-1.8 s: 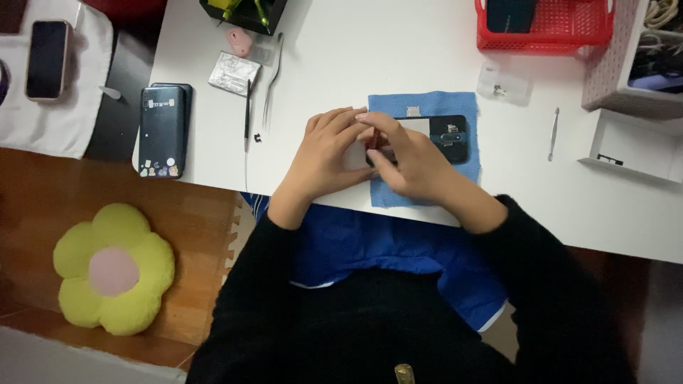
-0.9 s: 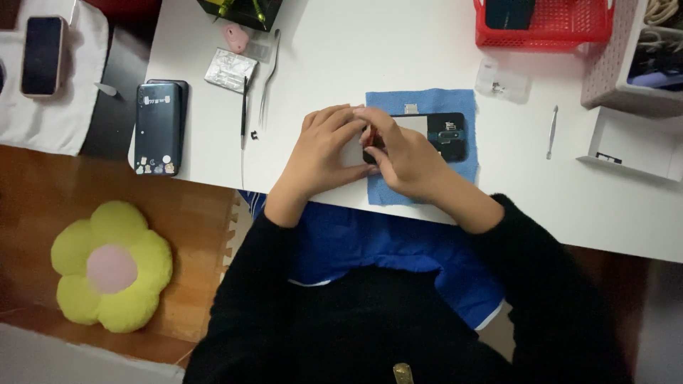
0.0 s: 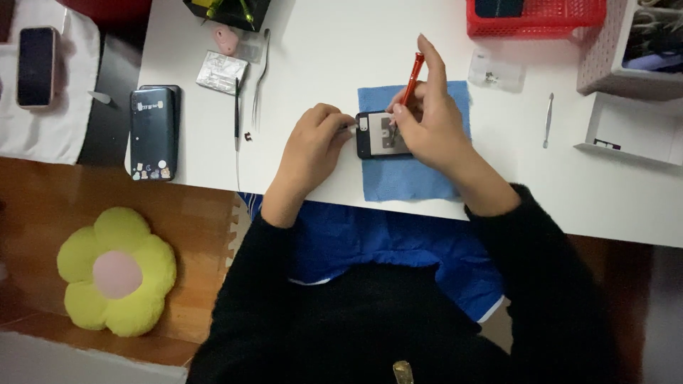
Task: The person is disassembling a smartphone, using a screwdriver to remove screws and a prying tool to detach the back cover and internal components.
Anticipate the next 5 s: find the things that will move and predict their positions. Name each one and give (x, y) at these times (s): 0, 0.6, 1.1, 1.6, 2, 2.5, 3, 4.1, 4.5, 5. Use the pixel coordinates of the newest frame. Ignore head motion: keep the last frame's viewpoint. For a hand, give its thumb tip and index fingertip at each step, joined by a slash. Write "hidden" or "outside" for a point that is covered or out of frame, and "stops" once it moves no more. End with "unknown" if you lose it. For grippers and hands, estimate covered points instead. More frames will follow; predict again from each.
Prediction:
red precision screwdriver: (409, 94) (400, 97) (400, 97) (402, 96) (400, 101) (401, 102) (399, 102) stops
small metallic cylinder magnet: (351, 127) (366, 135) (368, 148) (361, 137) (363, 148) (365, 154) (364, 147) (365, 150) (365, 146) (366, 154)
left hand: (345, 130)/(350, 123) (352, 137)/(369, 128) (366, 154)/(374, 143) (352, 136)/(360, 127) (362, 154)/(367, 143) (367, 163)/(364, 156) (364, 154)/(367, 145) (365, 157)/(359, 156) (364, 152)/(360, 148) (366, 164)/(368, 154)
right hand: (398, 106)/(420, 39) (391, 115)/(401, 53) (391, 116)/(400, 55) (393, 115)/(399, 55) (396, 120)/(391, 65) (397, 120)/(390, 66) (396, 121)/(388, 67) (394, 123)/(385, 74) stops

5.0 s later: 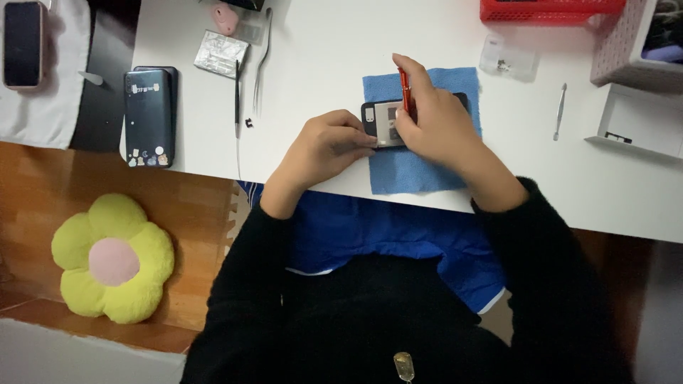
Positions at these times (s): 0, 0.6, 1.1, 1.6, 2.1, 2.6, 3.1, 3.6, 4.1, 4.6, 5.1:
opened black smartphone: (408, 123) (408, 123) (408, 123) (408, 123) (408, 123) (422, 122) (425, 122) (426, 121) (425, 125) (427, 128) (424, 92)
red precision screwdriver: (407, 94) (406, 95) (406, 97) (404, 96) (405, 96) (482, 113) hidden hidden hidden hidden hidden
small metallic cylinder magnet: (372, 143) (370, 133) (375, 142) (375, 140) (353, 110) (351, 109) stops
left hand: (372, 153)/(375, 143) (366, 133)/(363, 128) (371, 152)/(372, 146) (371, 149)/(379, 141) (350, 113)/(354, 108) (392, 157)/(399, 103) (393, 152)/(408, 105) (432, 143)/(437, 96) (429, 158)/(445, 89) (432, 161)/(434, 101) (405, 74)/(408, 78)
right hand: (403, 111)/(395, 59) (405, 113)/(395, 60) (403, 111)/(395, 66) (402, 112)/(394, 66) (404, 111)/(395, 67) (480, 126)/(469, 87) (435, 159)/(440, 92) (443, 152)/(442, 98) (436, 158)/(446, 96) (436, 163)/(451, 111) (468, 126)/(443, 113)

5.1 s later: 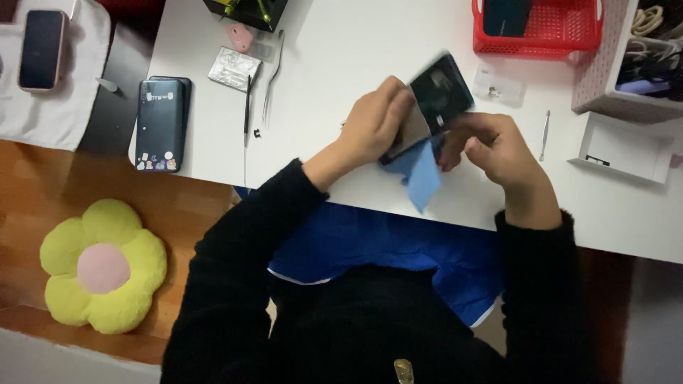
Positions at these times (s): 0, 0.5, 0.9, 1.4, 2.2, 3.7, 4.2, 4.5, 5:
opened black smartphone: (423, 111) (393, 79) (350, 63) (386, 87) (354, 70) (446, 188) (444, 104) (398, 149) (417, 160)
blue microfiber cloth: (418, 169) (383, 165) (449, 144) (423, 108) (401, 113) (403, 241) (524, 136) (482, 157) (457, 164)
small square silver plate: (412, 111) (412, 111) (412, 111) (415, 130) (420, 163) (632, 138) stops
left hand: (405, 94)/(408, 98) (373, 61)/(380, 107) (332, 41)/(356, 85) (382, 65)/(384, 107) (345, 34)/(360, 70) (452, 163)/(444, 183) (437, 80)/(428, 97) (392, 131)/(386, 148) (416, 140)/(425, 169)
right hand: (462, 142)/(440, 131) (395, 172)/(398, 149) (474, 130)/(480, 125) (441, 96)/(448, 81) (416, 185)/(415, 174) (460, 188)/(467, 139) (499, 127)/(531, 140) (444, 229)/(464, 212) (453, 196)/(442, 162)

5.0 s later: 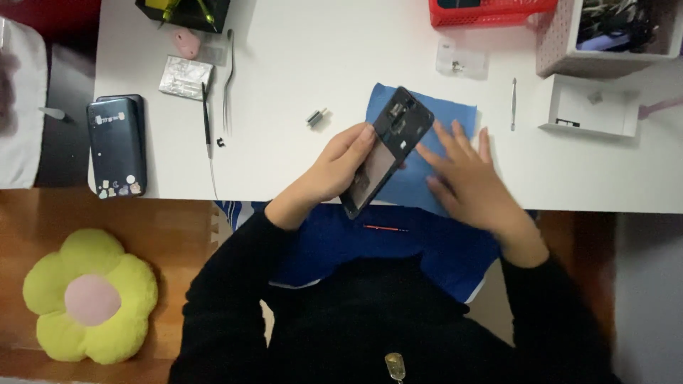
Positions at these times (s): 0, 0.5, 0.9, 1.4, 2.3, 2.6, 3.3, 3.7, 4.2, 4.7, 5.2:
opened black smartphone: (386, 153) (390, 146) (381, 140) (376, 136) (379, 69) (364, 64) (318, 44) (342, 54) (379, 76) (405, 104) (407, 107)
red precision screwdriver: (385, 227) (374, 226) (391, 239) (535, 126) (447, 43) (501, 69) (544, 48) (468, 76) (483, 69) (497, 75) (488, 82)
left hand: (382, 133)/(396, 160) (372, 123)/(371, 147) (359, 121)/(364, 149) (353, 115)/(355, 145) (341, 18)/(409, 37) (317, 15)/(396, 23) (260, 23)/outside (289, 26)/(367, 10) (330, 34)/(421, 42) (369, 51)/(445, 87) (378, 57)/(449, 90)
right hand: (430, 181)/(415, 148) (380, 234)/(380, 224) (396, 241)/(393, 237) (531, 127)/(516, 132) (438, 54)/(428, 45) (487, 68)/(489, 65) (526, 51)/(538, 67) (482, 61)/(449, 80) (498, 67)/(474, 56) (506, 75)/(491, 61) (491, 83)/(487, 69)

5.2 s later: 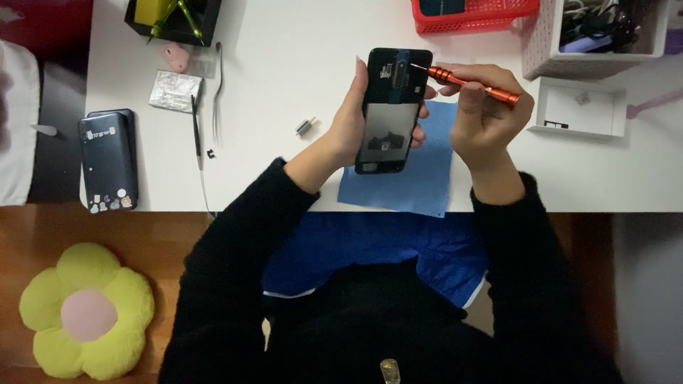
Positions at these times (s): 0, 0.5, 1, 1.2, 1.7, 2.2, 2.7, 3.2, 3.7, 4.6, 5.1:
opened black smartphone: (392, 111) (392, 116) (384, 108) (385, 109) (387, 109) (385, 110) (361, 93) (366, 105) (308, 71) (235, 51) (308, 87)
red precision screwdriver: (470, 84) (472, 58) (449, 38) (451, 42) (468, 38) (430, 45) (604, 93) (398, 147) (470, 113) (479, 123) (479, 123)
small metallic cylinder magnet: (304, 127) (304, 127) (304, 127) (304, 127) (304, 127) (304, 127) (304, 127) (304, 127) (303, 124) (302, 119) (415, 84)
small black phone component: hidden hidden hidden hidden hidden (408, 73) (577, 100) (549, 93) stops
left hand: (360, 63)/(432, 93) (372, 65)/(432, 102) (363, 54)/(419, 93) (362, 56)/(419, 94) (363, 58)/(423, 93) (365, 55)/(417, 85) (328, 43)/(391, 69) (346, 51)/(386, 87) (258, 25)/(337, 34) (167, 21)/(245, 9) (267, 38)/(346, 59)
right hand: (472, 85)/(468, 71) (464, 53)/(456, 54) (460, 28)/(445, 32) (471, 30)/(453, 38) (481, 25)/(455, 24) (405, 69)/(418, 66) (583, 94)/(598, 102) (413, 152)/(417, 143) (488, 116)/(486, 100) (307, 125)/(311, 127) (406, 95)/(413, 86)

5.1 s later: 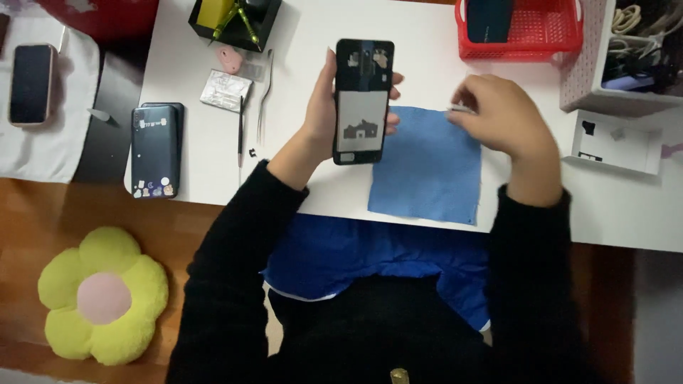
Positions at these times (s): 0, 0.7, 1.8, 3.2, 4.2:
opened black smartphone: (362, 101) (377, 114) (408, 116) (411, 116) (382, 117)
small metallic cylinder magnet: (459, 108) (509, 127) stops
thin metal prying tool: (539, 135) (539, 135) (539, 135) hidden (539, 154)
left hand: (332, 53)/(400, 78) (356, 66)/(414, 99) (385, 67)/(442, 89) (390, 91)/(437, 93) (362, 70)/(378, 84)
right hand: (448, 117)/(455, 109) (509, 134)/(508, 129) (439, 72)/(447, 61) (469, 74)/(470, 56) (547, 182)/(550, 170)

